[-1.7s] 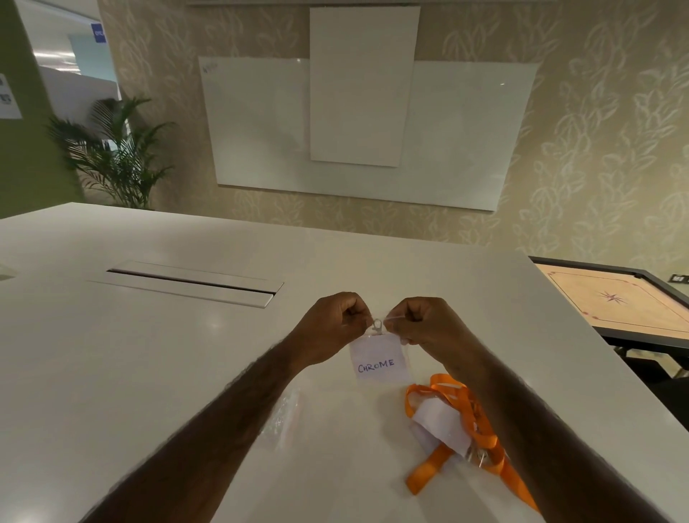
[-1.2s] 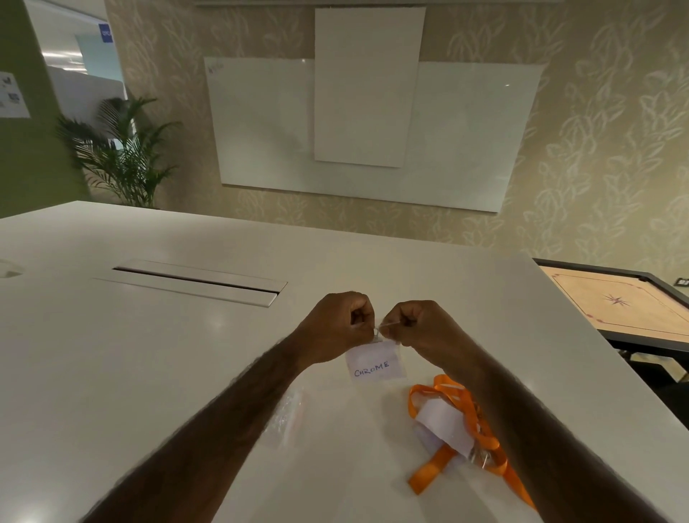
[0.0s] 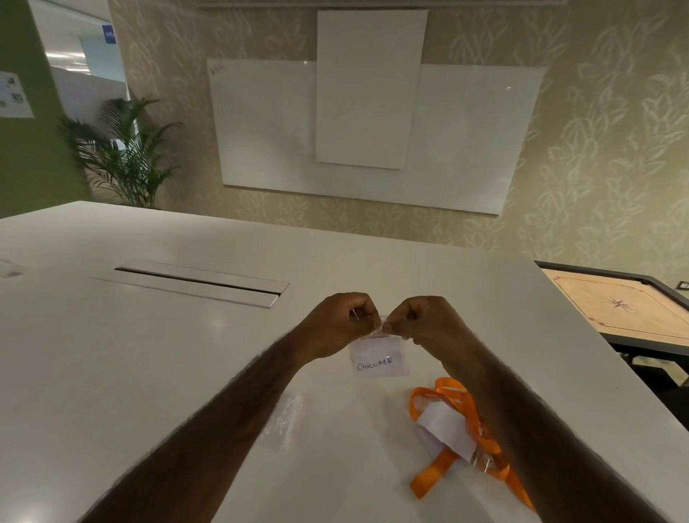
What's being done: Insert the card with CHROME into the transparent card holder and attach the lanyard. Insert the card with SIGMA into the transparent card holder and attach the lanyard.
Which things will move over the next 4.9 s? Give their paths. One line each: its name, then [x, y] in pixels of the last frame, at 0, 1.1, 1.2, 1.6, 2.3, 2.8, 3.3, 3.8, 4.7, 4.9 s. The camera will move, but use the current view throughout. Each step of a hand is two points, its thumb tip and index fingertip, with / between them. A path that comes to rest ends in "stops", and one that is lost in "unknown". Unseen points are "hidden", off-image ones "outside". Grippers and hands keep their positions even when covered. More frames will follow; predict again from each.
CHROME name badge in a clear plastic bag: [378, 355] [386, 352] [388, 348] [388, 341] [236, 365] [152, 398] [150, 413] [155, 419] [181, 422] [181, 422]
SIGMA name badge with orange lanyard: [447, 428] [447, 428] [447, 428] [447, 428] [447, 428] [447, 428] [447, 428] [447, 428] [460, 436] [463, 436]
left hand: [372, 321]/[373, 324] [380, 316]/[379, 318] [377, 313]/[376, 316] [360, 317]/[357, 320] [220, 320]/[223, 323] [155, 364]/[160, 364] [163, 372]/[164, 378] [178, 372]/[166, 385] [453, 453]/[462, 417] [469, 453]/[481, 433]
right hand: [389, 325]/[390, 326] [398, 310]/[394, 313] [403, 306]/[397, 310] [404, 306]/[404, 311] [289, 334]/[286, 333] [215, 381]/[214, 382] [215, 387]/[211, 391] [234, 386]/[234, 393] [509, 435]/[506, 446] [504, 427]/[504, 438]

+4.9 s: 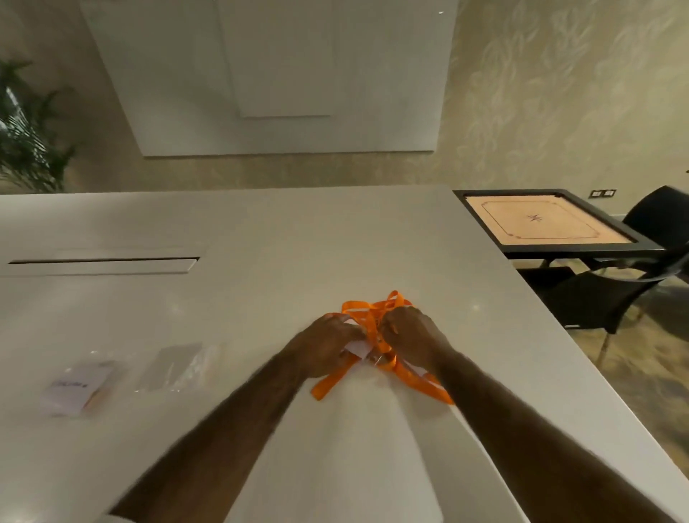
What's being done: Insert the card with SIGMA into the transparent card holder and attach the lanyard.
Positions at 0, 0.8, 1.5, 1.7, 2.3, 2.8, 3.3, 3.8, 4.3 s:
SIGMA name badge with orange lanyard: [358, 345] [343, 242] [374, 105] [381, 109] [349, 225] [366, 205] [363, 210] [358, 207] [347, 236]
left hand: [357, 356]/[369, 339] [319, 223]/[303, 211] [351, 233]/[367, 232] [333, 223]/[351, 223] [343, 223]/[362, 222] [344, 242]/[363, 238] [349, 239]/[368, 246] [346, 244]/[361, 244] [346, 241]/[360, 235]
right hand: [386, 329]/[387, 338] [362, 251]/[367, 256] [393, 118]/[385, 121] [401, 131]/[391, 132] [354, 243]/[362, 243] [367, 227]/[365, 221] [372, 223]/[372, 222] [367, 221]/[365, 221] [360, 244]/[363, 245]

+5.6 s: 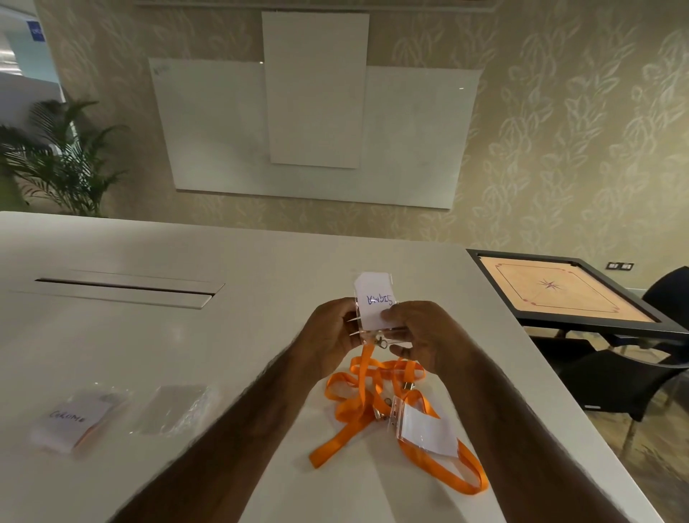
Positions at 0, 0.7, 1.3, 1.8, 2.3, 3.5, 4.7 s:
SIGMA name badge with orange lanyard: [376, 300] [390, 272] [372, 303] [382, 307] [355, 321] [267, 426] [269, 426]
left hand: [356, 306]/[373, 302] [378, 345]/[383, 335] [365, 310]/[377, 301] [360, 300]/[375, 308] [353, 309]/[354, 309] [246, 428]/[248, 413] [193, 429]/[190, 385]
right hand: [384, 316]/[386, 311] [396, 289]/[395, 284] [381, 323]/[379, 317] [388, 326]/[381, 321] [367, 340]/[363, 333] unknown

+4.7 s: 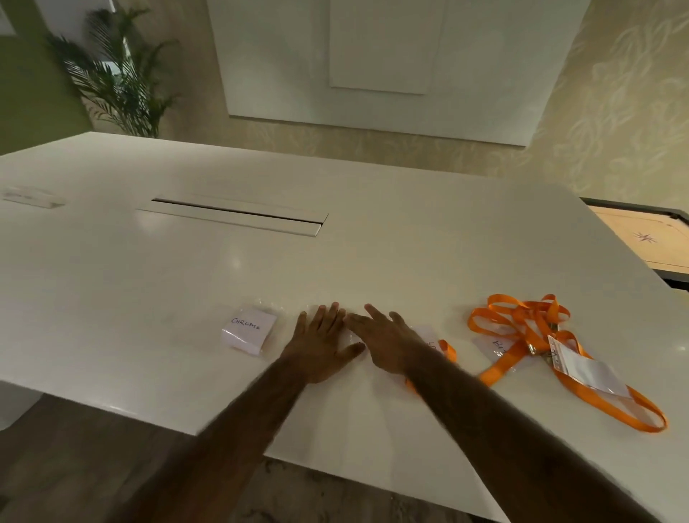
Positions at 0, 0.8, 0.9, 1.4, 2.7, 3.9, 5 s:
SIGMA name badge with orange lanyard: [426, 339] [426, 339] [426, 339] [426, 339] [426, 339] [426, 339] [416, 352]
small clear plastic zip bag: [344, 336] [355, 300] [359, 282] [378, 264] [381, 267] [518, 249] [425, 261]
left hand: [360, 346]/[342, 307] [350, 302]/[332, 270] [348, 276]/[338, 260] [375, 248]/[366, 260] [385, 246]/[373, 263] [544, 278]/[513, 215] [437, 272]/[423, 236]
right hand: [374, 340]/[349, 312] [365, 287]/[358, 294] [370, 276]/[366, 281] [377, 260]/[380, 269] [383, 265]/[386, 265] [527, 246]/[524, 247] [421, 353]/[451, 344]

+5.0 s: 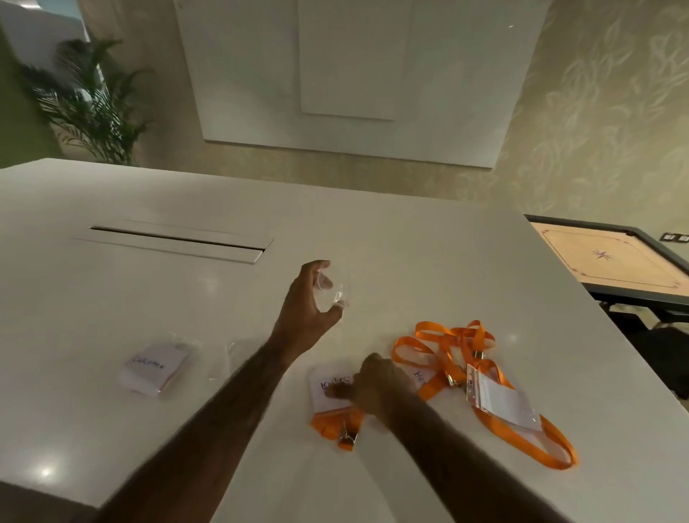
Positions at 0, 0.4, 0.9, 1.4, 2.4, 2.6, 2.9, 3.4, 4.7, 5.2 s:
SIGMA name badge with orange lanyard: [333, 387] [332, 380] [353, 361] [390, 299] [379, 300] [385, 305] [382, 300] [386, 306] [368, 280] [361, 270]
small clear plastic zip bag: [332, 292] [329, 291] [331, 292] [339, 299] [363, 297] [369, 301] [371, 300] [378, 304] [367, 278] [360, 267]
left hand: [343, 303]/[329, 267] [341, 306]/[327, 265] [340, 309]/[330, 264] [346, 321]/[346, 270] [363, 319]/[370, 263] [368, 326]/[376, 268] [379, 324]/[378, 249] [399, 335]/[397, 255] [403, 302]/[380, 239] [397, 281]/[366, 229]
right hand: [325, 390]/[365, 378] [324, 414]/[348, 387] [354, 378]/[361, 359] [397, 317]/[394, 298] [389, 315]/[395, 309] [398, 318]/[405, 315] [386, 296]/[402, 306] [391, 302]/[399, 305] [388, 267]/[390, 267] [395, 283]/[390, 283]

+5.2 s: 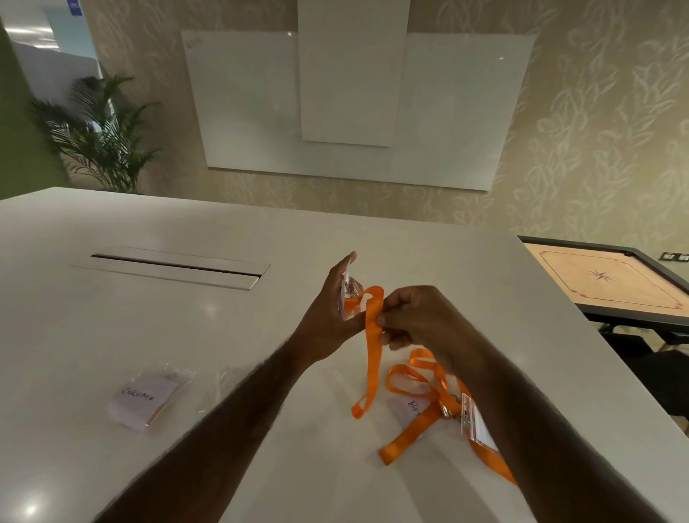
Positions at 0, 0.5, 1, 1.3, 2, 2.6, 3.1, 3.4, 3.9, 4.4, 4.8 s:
SIGMA name badge with orange lanyard: [351, 299] [365, 305] [347, 300] [353, 301] [365, 299] [369, 305] [372, 310] [373, 314] [370, 331] [372, 330] [368, 334]
small clear plastic zip bag: [349, 297] [362, 304] [345, 298] [351, 299] [363, 298] [366, 303] [373, 312] [373, 316] [373, 325] stops
left hand: [385, 311]/[355, 258] [395, 336]/[371, 256] [382, 319]/[355, 256] [385, 319]/[357, 256] [394, 326]/[368, 250] [400, 333]/[370, 255] [400, 344]/[371, 258] [403, 344]/[369, 254] [366, 299]/[373, 298] [372, 301]/[368, 310] [366, 293]/[373, 295]
right hand: [383, 312]/[378, 312] [370, 300]/[375, 300] [376, 340]/[375, 340] [368, 345]/[370, 328] [369, 300]/[377, 295] [382, 315]/[378, 312] [373, 298]/[373, 308] [374, 314]/[371, 317] [393, 306]/[384, 309] [393, 293]/[394, 295] [390, 301]/[385, 303]

